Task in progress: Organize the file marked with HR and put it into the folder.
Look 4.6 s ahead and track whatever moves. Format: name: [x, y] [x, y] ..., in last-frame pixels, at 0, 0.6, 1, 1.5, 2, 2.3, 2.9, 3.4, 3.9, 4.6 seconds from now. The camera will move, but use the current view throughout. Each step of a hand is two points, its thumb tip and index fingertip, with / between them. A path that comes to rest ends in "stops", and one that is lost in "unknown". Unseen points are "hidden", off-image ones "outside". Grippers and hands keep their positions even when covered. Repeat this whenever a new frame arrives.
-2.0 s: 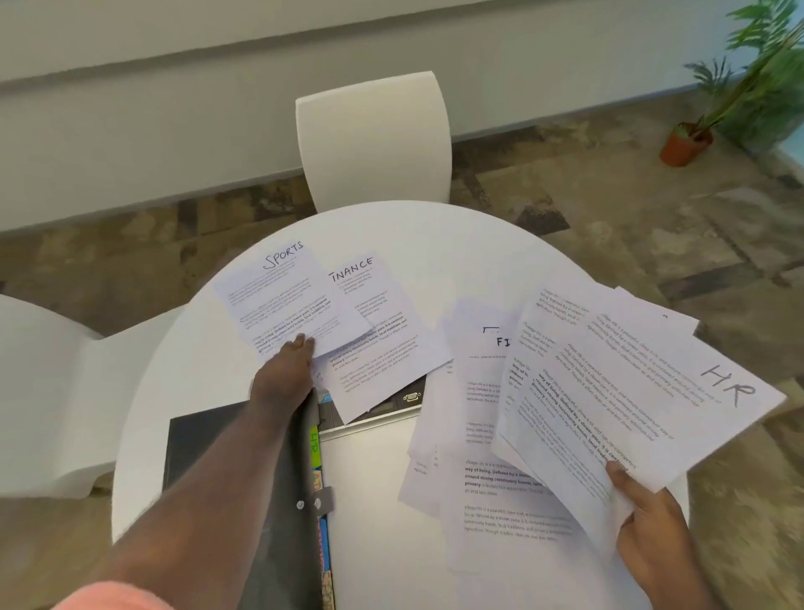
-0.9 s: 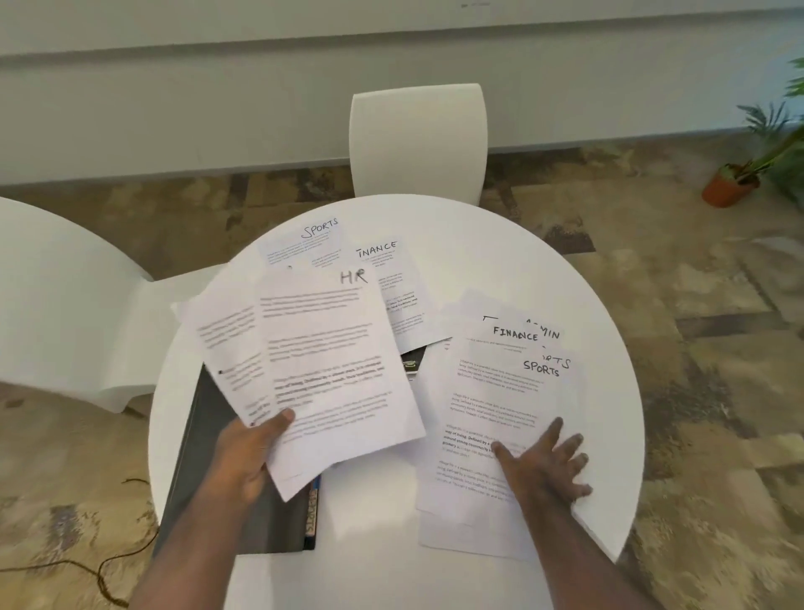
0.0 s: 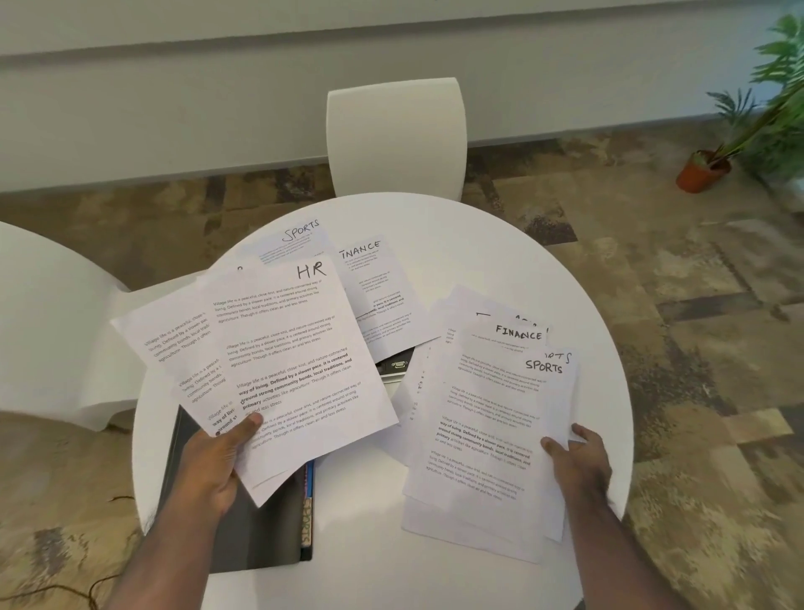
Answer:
stack of HR sheets: [276, 365] [265, 365] [263, 367] [262, 363] [251, 354] [235, 353] [252, 345] [281, 339] [279, 339] [268, 338]
sheet marked SPORTS: [563, 421] [603, 439] [585, 423] [623, 376] [463, 280] [386, 313] stops
bunch of SPORTS and FINANCE sheets: [484, 438] [519, 463] [507, 447] [473, 432] [473, 432] [473, 432] [473, 432] [491, 420] [488, 418] [487, 340]
left hand: [264, 418]/[249, 394] [254, 420]/[243, 399] [257, 419]/[244, 397] [254, 419]/[242, 395] [245, 405]/[227, 377] [229, 405]/[211, 378] [239, 389]/[218, 365] [274, 385]/[254, 359] [266, 386]/[256, 363] [258, 386]/[244, 361]
right hand: [547, 443]/[575, 433] [586, 466]/[584, 462] [582, 443]/[583, 439] [689, 385]/[681, 392] [489, 325]/[486, 317] [420, 336]/[420, 324] [500, 422]/[566, 409] [511, 430]/[585, 418] [524, 439]/[566, 419] [535, 362]/[539, 347]

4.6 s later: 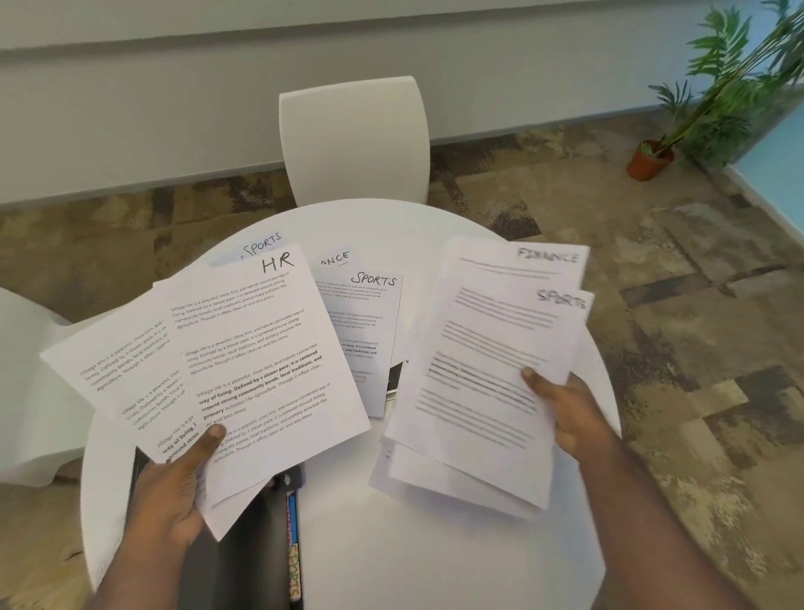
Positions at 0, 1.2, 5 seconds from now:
stack of HR sheets: [232, 375] [192, 379] [207, 385]
bunch of SPORTS and FINANCE sheets: [487, 377] [355, 341] [375, 317]
left hand: [225, 430]/[206, 404] [192, 441]/[165, 408] [191, 447]/[180, 428]
right hand: [523, 371]/[524, 354] [452, 344]/[464, 341] [473, 440]/[527, 417]

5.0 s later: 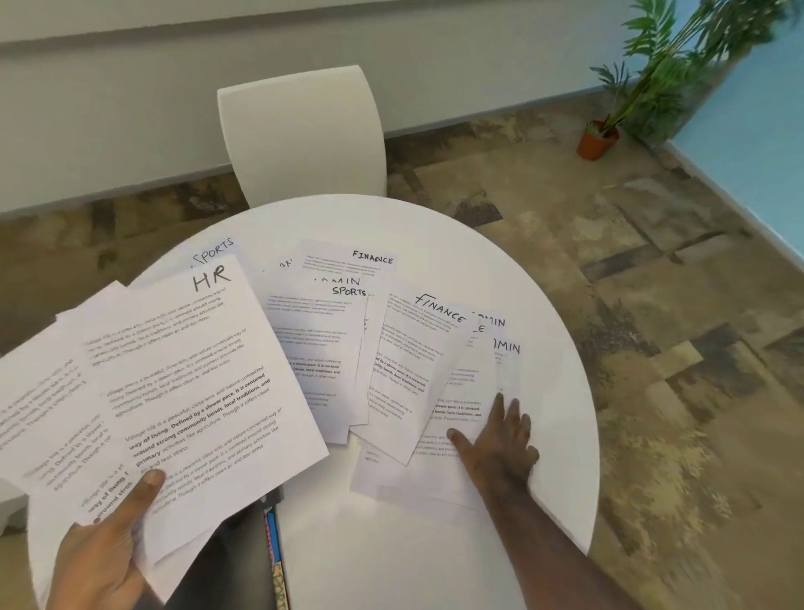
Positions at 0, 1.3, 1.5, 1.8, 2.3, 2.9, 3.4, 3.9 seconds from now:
stack of HR sheets: [163, 409] [170, 411] [170, 408] [165, 411] [183, 409] [194, 402] [182, 409] [195, 397]
sheet marked FINANCE: [408, 371] [362, 315] [353, 327] [358, 338] stops
sheet marked FINANCE: [459, 402] [379, 373] [368, 384] [382, 395] stops
sheet marked ADMIN: [502, 377] [502, 377] [502, 377] [502, 377] [447, 423] [464, 515] [454, 507] [454, 507]
sheet marked ADMIN: [496, 325] [496, 325] [496, 325] [496, 325] [496, 325] [496, 325] [472, 351] [487, 342]
left hand: [150, 479]/[137, 460] [170, 481]/[143, 447] [166, 480]/[141, 448] [163, 481]/[134, 449] [177, 476]/[150, 438] [187, 468]/[164, 433] [173, 469]/[166, 460] [191, 459]/[168, 437]
right hand: [453, 431]/[504, 400] [381, 337]/[387, 328] [375, 335]/[377, 348] [437, 363]/[466, 325] [467, 368]/[479, 329] [479, 405]/[483, 390] [478, 349]/[495, 320] [522, 336]/[523, 335]

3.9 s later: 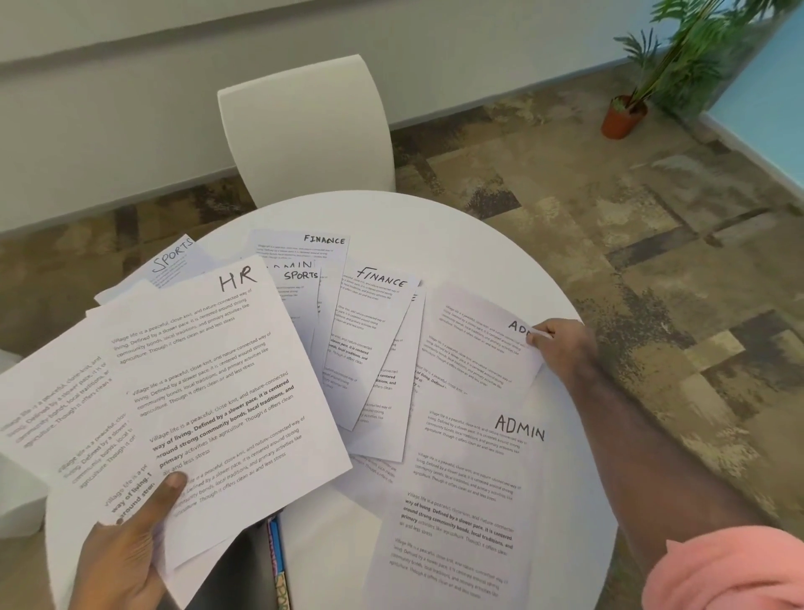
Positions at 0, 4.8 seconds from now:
sheet marked ADMIN: [471, 358] [516, 394]

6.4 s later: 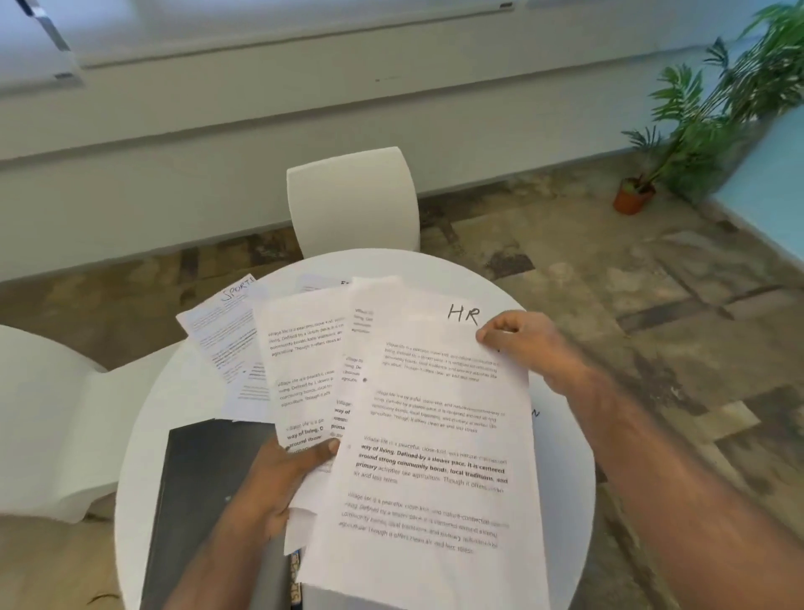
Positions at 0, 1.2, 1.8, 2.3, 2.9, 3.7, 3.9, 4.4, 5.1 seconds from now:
stack of HR sheets: [320, 384] [407, 486] [387, 492] [454, 503] [636, 487] [643, 496] [641, 501] [634, 514] [630, 515]
sheet marked FINANCE: hidden hidden hidden hidden hidden [387, 432] [387, 432] [387, 432] [394, 404]
sheet marked ADMIN: [413, 420] [413, 420] [413, 420] [413, 420] [397, 435] [361, 249] [350, 274] [342, 366] [338, 355]
single sheet marked HR: [433, 459] [416, 488] [390, 502] [455, 513] [637, 500] [644, 509] [642, 514] [634, 524] [630, 528]
left hand: [347, 455]/[345, 436] [368, 481]/[371, 464] [342, 493]/[352, 479] [366, 487]/[383, 498] [411, 517]/[388, 456] [291, 306]/[286, 278] [310, 330]/[314, 303] [372, 447]/[367, 395] [382, 441]/[393, 423]
right hand: [480, 335]/[483, 340] [468, 361]/[475, 352] [423, 486]/[413, 468] [485, 516]/[478, 491] [644, 546]/[634, 501] [658, 557]/[653, 510] [657, 565]/[656, 517] [647, 574]/[646, 538] [642, 575]/[642, 527]

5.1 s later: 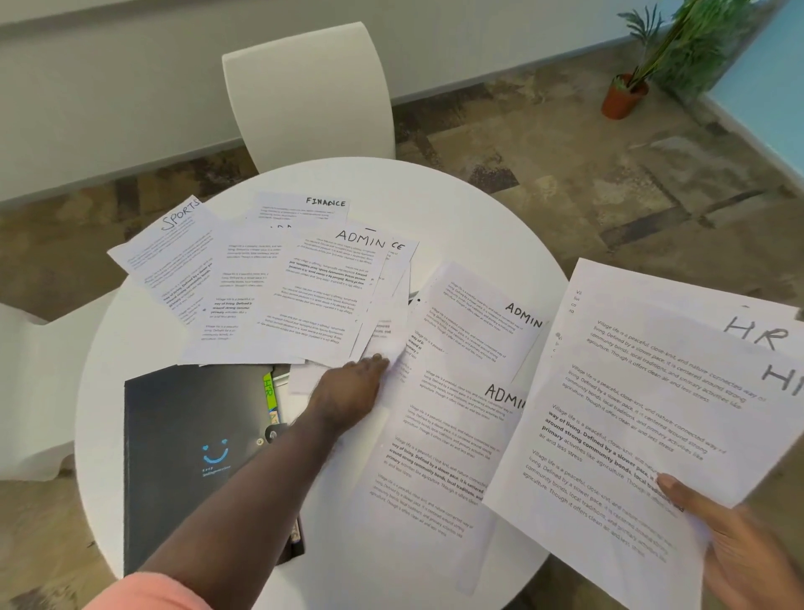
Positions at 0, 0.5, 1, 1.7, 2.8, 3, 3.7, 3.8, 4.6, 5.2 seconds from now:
stack of HR sheets: [647, 428] [653, 426] [618, 422] [485, 318] [614, 292] [656, 294] [588, 287] [511, 304] [370, 302] [359, 290]
sheet marked ADMIN: [471, 333] [471, 333] [447, 338] hidden [421, 354] [402, 359] [382, 363] stops
single sheet marked HR: [647, 440] [653, 439] [618, 441] [488, 331] [617, 305] [656, 303] [589, 300] [514, 316] [376, 312] [366, 300]
single sheet marked HR: hidden hidden hidden hidden [450, 344] [450, 344] [450, 344] [460, 342] [488, 337] [500, 311]
left hand: [373, 374]/[383, 354] [353, 347]/[344, 338] [372, 377]/[365, 373] [378, 384]/[369, 368] [356, 415]/[350, 393] [327, 424]/[338, 412] [329, 375]/[310, 362] [341, 334]/[332, 323] [323, 311]/[325, 292] [309, 308]/[309, 286]
right hand: [660, 484]/[659, 438] [669, 480]/[666, 435] [634, 473]/[629, 430] [509, 351]/[509, 327] [611, 342]/[620, 313] [649, 344]/[658, 313] [578, 333]/[582, 310] [531, 335]/[531, 313] [491, 367]/[514, 316] [524, 316]/[558, 286]

